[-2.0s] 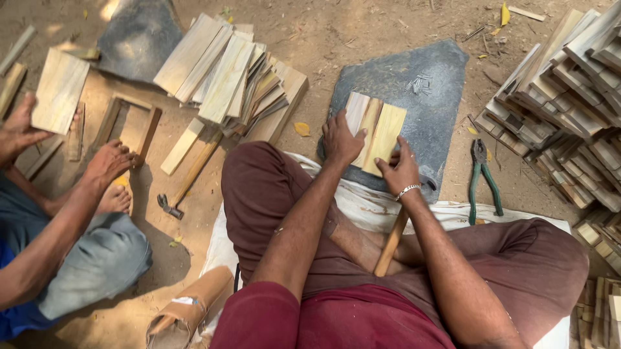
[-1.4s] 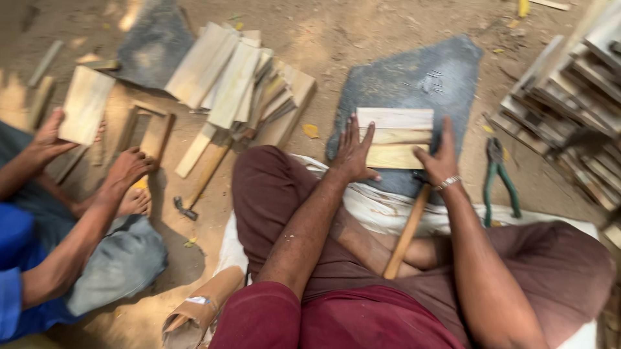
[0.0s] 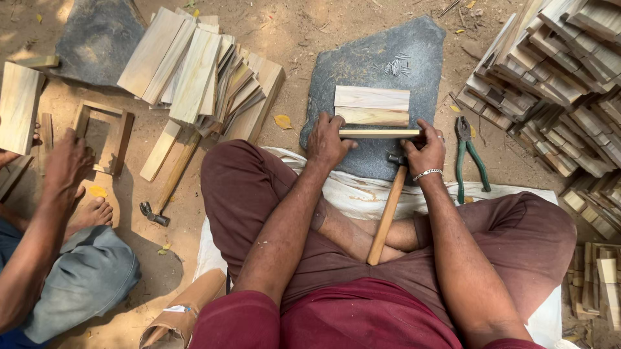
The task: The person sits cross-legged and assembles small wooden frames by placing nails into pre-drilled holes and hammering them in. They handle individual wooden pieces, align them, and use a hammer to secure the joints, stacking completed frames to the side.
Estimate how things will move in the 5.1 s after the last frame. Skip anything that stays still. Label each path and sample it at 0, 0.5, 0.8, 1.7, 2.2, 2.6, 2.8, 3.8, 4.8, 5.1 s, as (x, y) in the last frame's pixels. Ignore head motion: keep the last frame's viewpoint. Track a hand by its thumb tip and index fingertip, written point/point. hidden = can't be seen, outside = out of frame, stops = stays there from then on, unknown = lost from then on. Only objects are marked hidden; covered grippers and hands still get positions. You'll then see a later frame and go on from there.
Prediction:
claw hammer with wooden handle: (389, 208) (392, 205) (396, 201) (450, 177) (427, 166) (420, 165) (420, 165) (432, 153) (408, 157) (402, 158)
left hand: (357, 146)/(343, 124) (366, 75)/(363, 74) (385, 65)/(380, 61) (369, 103)/(371, 103) (381, 127)/(380, 128) (379, 126)/(377, 129) (379, 127)/(377, 129) (375, 127)/(377, 128) (372, 130)/(377, 112) (371, 132)/(375, 116)
right hand: (404, 144)/(419, 121) (394, 191)/(412, 188) (380, 198)/(397, 208) (426, 189)/(432, 182) (418, 188)/(428, 176) (412, 186)/(425, 187) (412, 185)/(425, 188) (423, 175)/(431, 174) (414, 181)/(426, 182) (408, 184)/(422, 188)

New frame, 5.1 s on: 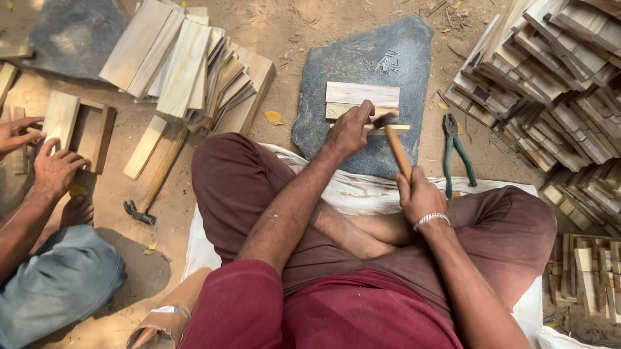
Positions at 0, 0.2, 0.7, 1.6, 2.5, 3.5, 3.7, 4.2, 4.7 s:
claw hammer with wooden handle: (399, 155) (406, 155) (406, 146) (403, 122) (399, 128) (413, 91) (405, 118) (461, 141) (496, 156)
yellow wooden slat: (372, 126) (371, 127) (374, 151) (363, 144) (366, 152) (371, 157) (372, 159) (376, 122) (383, 112)
brown-streaked wooden slat: (373, 111) (373, 111) (373, 111) (373, 111) (367, 127) (357, 129) (361, 132) (377, 128) (374, 122)
left hand: (365, 130)/(369, 114) (368, 130)/(370, 115) (368, 152)/(363, 131) (345, 137)/(332, 119) (348, 140)/(337, 126) (359, 166)/(358, 145) (360, 170)/(358, 154) (343, 122)/(352, 120) (347, 120)/(355, 111)
right hand: (402, 181)/(416, 185) (400, 177)/(414, 175) (401, 168)/(413, 170) (388, 145)/(399, 140) (388, 152)/(402, 139) (429, 110)/(433, 106) (433, 123)/(436, 120) (439, 165)/(458, 148) (444, 170)/(491, 144)

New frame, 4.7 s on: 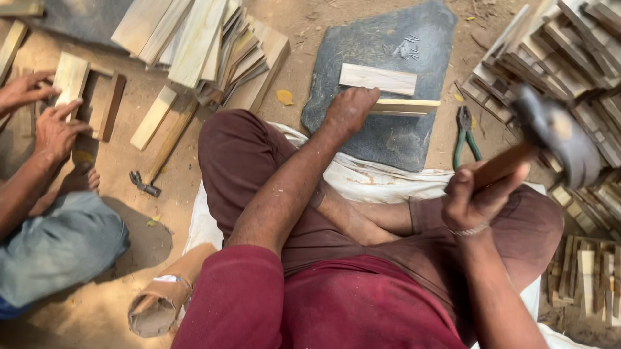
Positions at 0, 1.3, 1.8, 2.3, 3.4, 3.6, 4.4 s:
claw hammer with wooden handle: (514, 158) (475, 151) (448, 159) (453, 156) (461, 155) (482, 157) (429, 151)
yellow wooden slat: (398, 104) (408, 113) (410, 118) (410, 113) (390, 148) (395, 129) (392, 125)
brown-streaked wooden slat: (393, 112) (403, 126) (406, 127) (408, 125) (397, 131) (399, 123) (393, 119)
left hand: (359, 108)/(369, 100) (400, 117)/(402, 107) (401, 120)/(403, 114) (402, 116)/(404, 108) (365, 139)/(375, 116) (365, 121)/(373, 118) (378, 69)/(378, 69)
right hand: (458, 168)/(511, 145) (447, 185)/(493, 153) (440, 189)/(480, 158) (440, 186)/(467, 151) (440, 182)/(477, 160) (452, 187)/(499, 160) (418, 178)/(441, 147)

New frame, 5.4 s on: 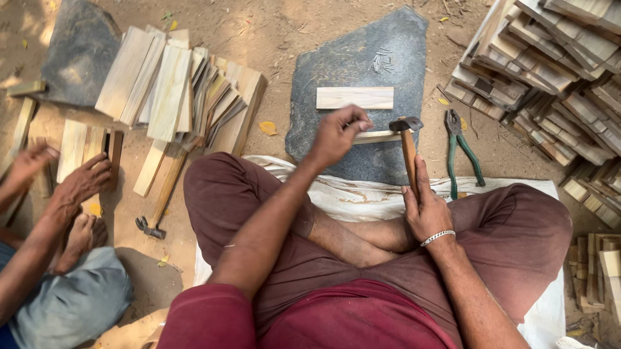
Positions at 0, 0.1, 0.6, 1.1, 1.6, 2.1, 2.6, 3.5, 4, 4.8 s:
claw hammer with wooden handle: (410, 161) (408, 164) (406, 160) (405, 161) (432, 169) (431, 174) (404, 169) (417, 155) (385, 141) (424, 141)
yellow wooden slat: (374, 141) (378, 143) (379, 141) (377, 141) (381, 142) (383, 144) (377, 145) (375, 150) (368, 158) (366, 160)
pinkish-white wooden slat: (355, 97) (355, 97) (355, 97) (355, 97) (355, 97) (355, 97) (355, 97) (355, 97) (355, 97) (362, 110)
left hand: (366, 123)/(368, 123) (370, 130)/(370, 130) (369, 132)/(368, 135) (367, 132)/(368, 135) (370, 135)/(368, 135) (370, 135)/(370, 136) (367, 136)/(368, 137) (358, 135)/(364, 116) (362, 169)/(363, 144) (364, 135)/(366, 111)
right hand: (404, 190)/(423, 155) (403, 194)/(419, 158) (401, 189)/(417, 152) (399, 189)/(417, 154) (419, 190)/(426, 172) (416, 190)/(424, 189) (408, 194)/(420, 192) (410, 179)/(421, 183) (387, 163)/(397, 135) (403, 155)/(416, 155)

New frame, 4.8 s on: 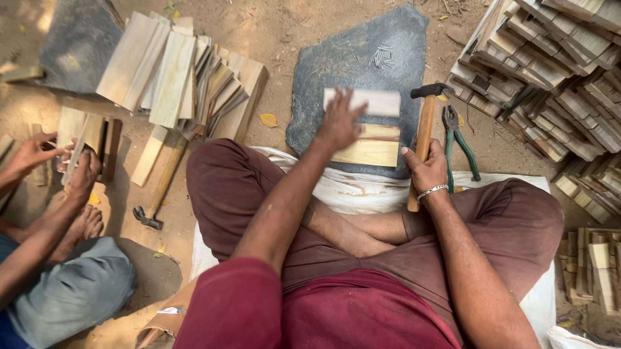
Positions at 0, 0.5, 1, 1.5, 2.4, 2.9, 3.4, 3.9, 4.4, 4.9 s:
claw hammer with wooden handle: (424, 134) (399, 118) (400, 120) (401, 119) (395, 77) (416, 93) (434, 131) (491, 155) (424, 161) (432, 158)
yellow wooden slat: (366, 153) (363, 158) (364, 160) (364, 159) (371, 157) (371, 160) (373, 149) (374, 151) (375, 149) (359, 116)
brown-streaked wooden slat: (371, 132) (362, 137) (363, 139) (363, 138) (373, 137) (372, 140) (375, 141) (377, 145) (378, 142) (360, 136)
pinkish-white wooden slat: (363, 103) (365, 115) (365, 115) (365, 115) (365, 113) (367, 116) (381, 131) (384, 133) (384, 132) (362, 154)
left hand: (364, 128)/(367, 104) (342, 134)/(331, 117) (344, 136)/(333, 118) (343, 136)/(332, 116) (351, 173)/(356, 128) (356, 171)/(357, 124) (343, 138)/(347, 129) (339, 148)/(349, 137) (343, 146)/(353, 135) (341, 151)/(342, 132)
right hand: (403, 148)/(416, 148) (385, 139)/(403, 126) (388, 143)/(404, 133) (388, 143)/(404, 132) (426, 89)/(432, 85) (416, 121)/(419, 109) (414, 146)/(423, 134) (454, 175)/(455, 160) (449, 188)/(460, 184) (423, 185)/(435, 166)

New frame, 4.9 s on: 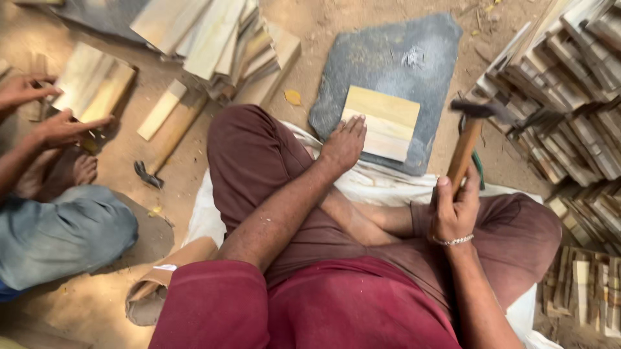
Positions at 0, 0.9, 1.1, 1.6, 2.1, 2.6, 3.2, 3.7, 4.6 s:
claw hammer with wooden handle: (464, 153) (419, 177) (422, 168) (448, 108) (410, 181) (393, 204) stops
yellow wooden slat: (382, 106) (393, 90) (432, 96) (421, 99) (423, 97) (525, 151) outside outside outside
brown-streaked wooden slat: (379, 126) (383, 112) (408, 102) (403, 101) (397, 98) (539, 195) outside outside outside
pinkish-white wooden slat: (376, 144) (375, 130) (384, 98) (379, 96) (372, 95) (552, 239) outside outside outside
left hand: (358, 137)/(363, 119) (373, 103)/(358, 92) (394, 99)/(389, 91) (395, 102)/(390, 95) (391, 100)/(386, 91) (398, 150)/(398, 134) (384, 155)/(385, 147) (367, 159)/(366, 148) (383, 166)/(378, 153)
right hand: (442, 180)/(456, 165) (411, 178)/(409, 187) (413, 180)/(412, 185) (439, 147)/(455, 144) (399, 191)/(398, 191) (536, 235)/(528, 228) (585, 296)/(596, 301) (597, 271)/outside (582, 246)/(606, 266)

